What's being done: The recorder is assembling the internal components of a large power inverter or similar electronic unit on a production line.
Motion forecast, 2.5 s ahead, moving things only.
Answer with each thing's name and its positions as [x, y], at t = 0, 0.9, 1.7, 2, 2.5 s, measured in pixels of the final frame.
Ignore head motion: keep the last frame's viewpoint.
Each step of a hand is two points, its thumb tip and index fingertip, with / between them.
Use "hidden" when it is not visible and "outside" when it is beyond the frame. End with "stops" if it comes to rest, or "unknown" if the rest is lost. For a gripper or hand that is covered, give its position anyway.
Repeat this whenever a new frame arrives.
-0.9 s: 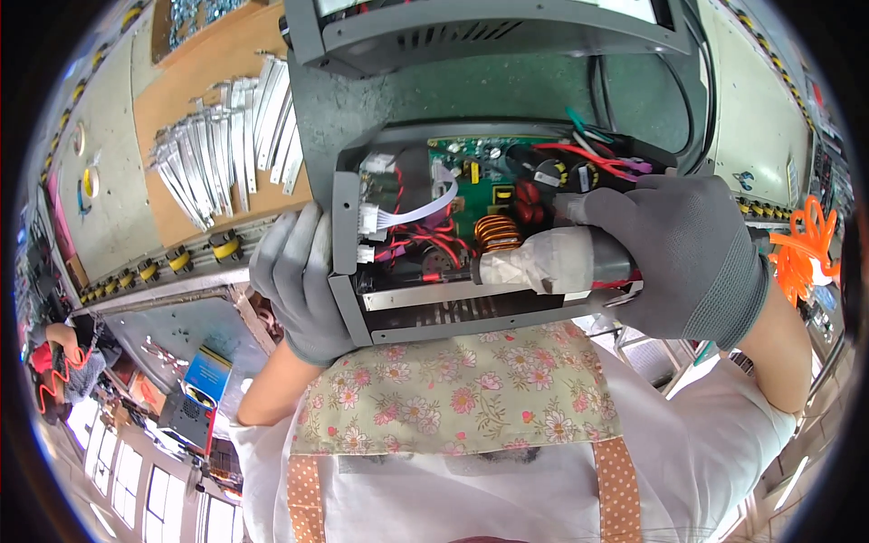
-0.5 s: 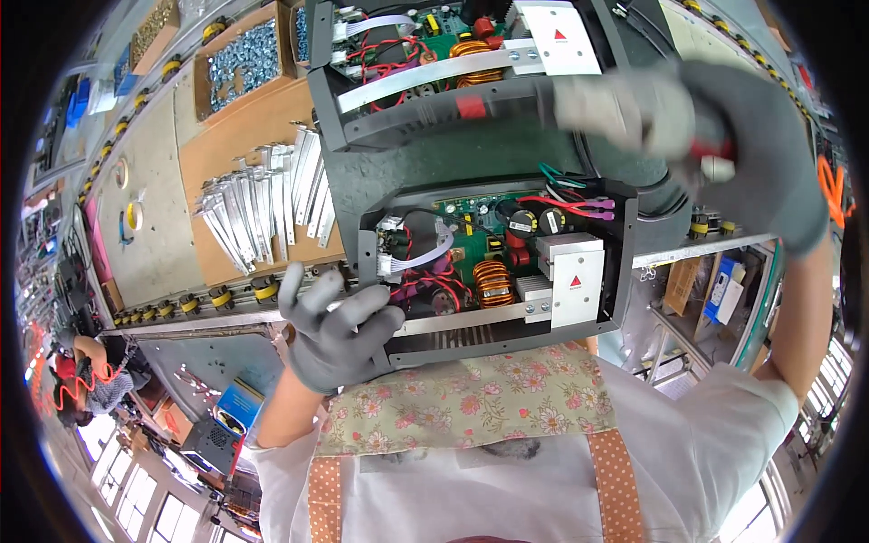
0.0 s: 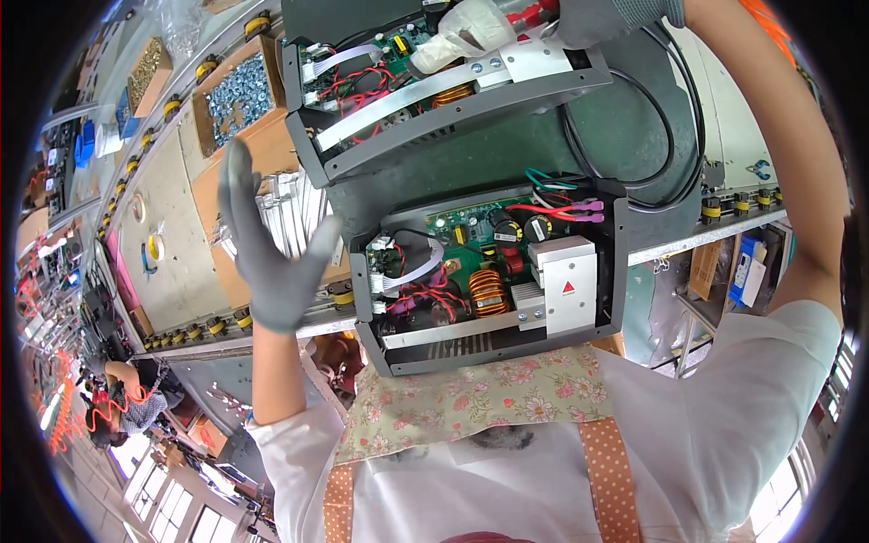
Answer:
tape-wrapped pneumatic screwdriver: [478, 27] [431, 48] [453, 26] [468, 12] [739, 141]
left hand: [340, 219]/[242, 152] [384, 171]/[305, 118] [386, 168]/[292, 116] [375, 166]/[288, 109] [363, 163]/[311, 123]
right hand: [558, 27]/outside [527, 39]/[501, 3] [527, 47]/[473, 9] [554, 34]/outside [746, 199]/[750, 121]

